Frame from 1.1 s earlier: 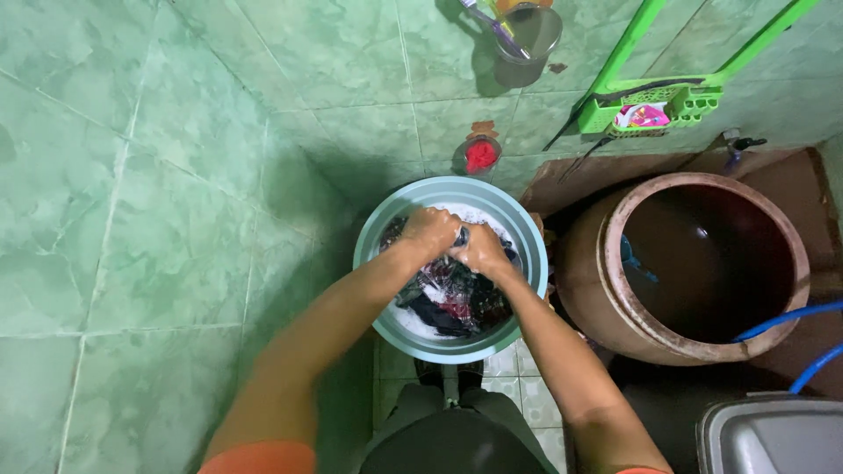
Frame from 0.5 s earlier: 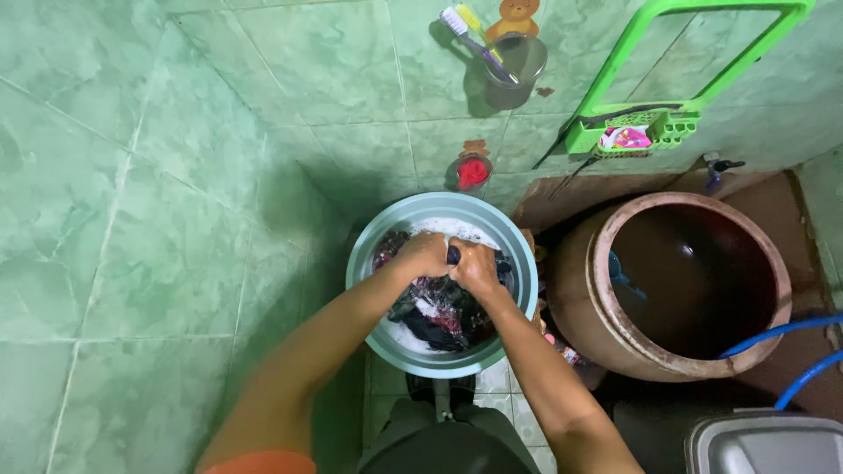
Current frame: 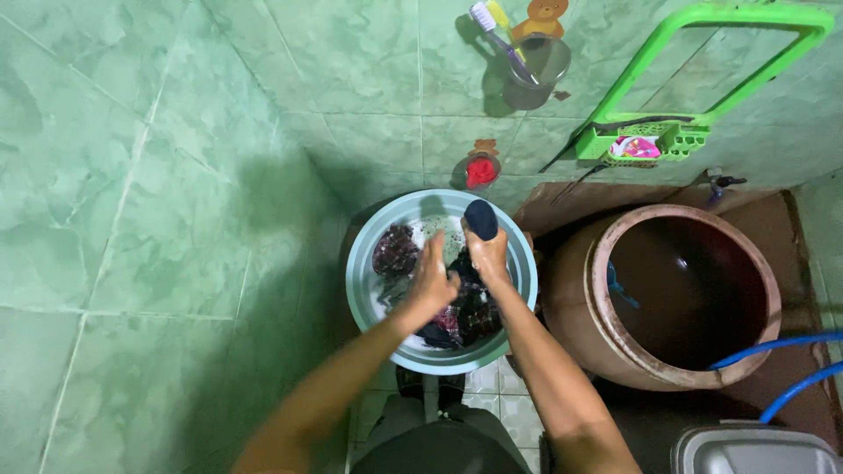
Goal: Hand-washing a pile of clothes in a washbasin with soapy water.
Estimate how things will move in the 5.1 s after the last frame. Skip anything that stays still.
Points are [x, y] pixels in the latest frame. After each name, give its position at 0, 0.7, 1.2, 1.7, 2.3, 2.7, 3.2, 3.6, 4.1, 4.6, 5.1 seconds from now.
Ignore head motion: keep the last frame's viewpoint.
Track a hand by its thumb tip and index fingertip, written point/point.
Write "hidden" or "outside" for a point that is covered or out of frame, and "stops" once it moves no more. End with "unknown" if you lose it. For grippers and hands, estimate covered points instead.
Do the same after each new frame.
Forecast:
dark navy garment: [474, 250] [485, 231] [488, 235] [488, 238] [479, 237] [471, 215] [482, 219] [469, 211] [472, 213] [458, 225] [445, 222]
left hand: [456, 276]/[441, 232] [478, 235]/[461, 222] [492, 234]/[490, 213] [491, 236]/[485, 225] [489, 236]/[483, 227] [474, 215]/[472, 209] [485, 229]/[477, 225] [473, 223]/[469, 220] [482, 229]/[468, 225] [476, 261]/[482, 221] [466, 220]/[464, 212]
right hand: [462, 225]/[469, 232] [478, 210]/[484, 211] [469, 208]/[475, 210] [473, 193]/[486, 205] [458, 196]/[475, 201] [508, 220]/[502, 206] [493, 225]/[469, 220] [513, 227]/[478, 219] [493, 229]/[479, 227] [472, 225]/[461, 229] [487, 233]/[478, 230]

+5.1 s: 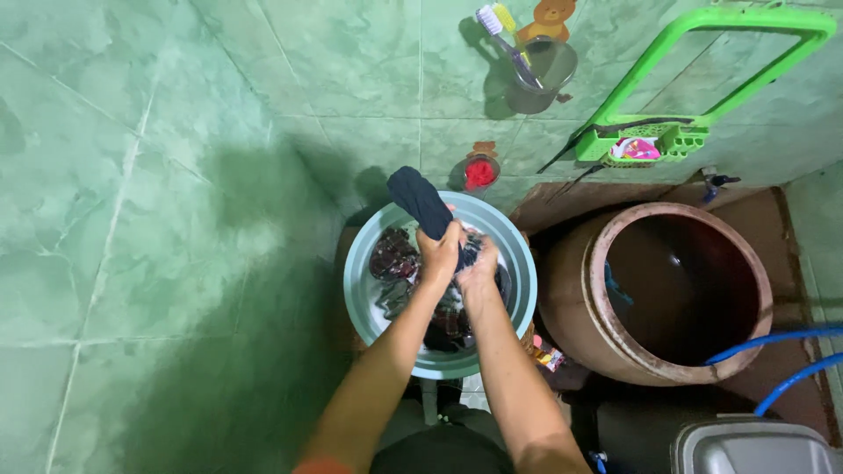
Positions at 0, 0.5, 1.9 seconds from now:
dark navy garment: [436, 221] [428, 228] [432, 247]
left hand: [458, 221]/[456, 212] [439, 222]/[440, 224] [433, 234]/[431, 239]
right hand: [480, 231]/[470, 229] [487, 235]/[480, 238] [490, 241]/[485, 245]

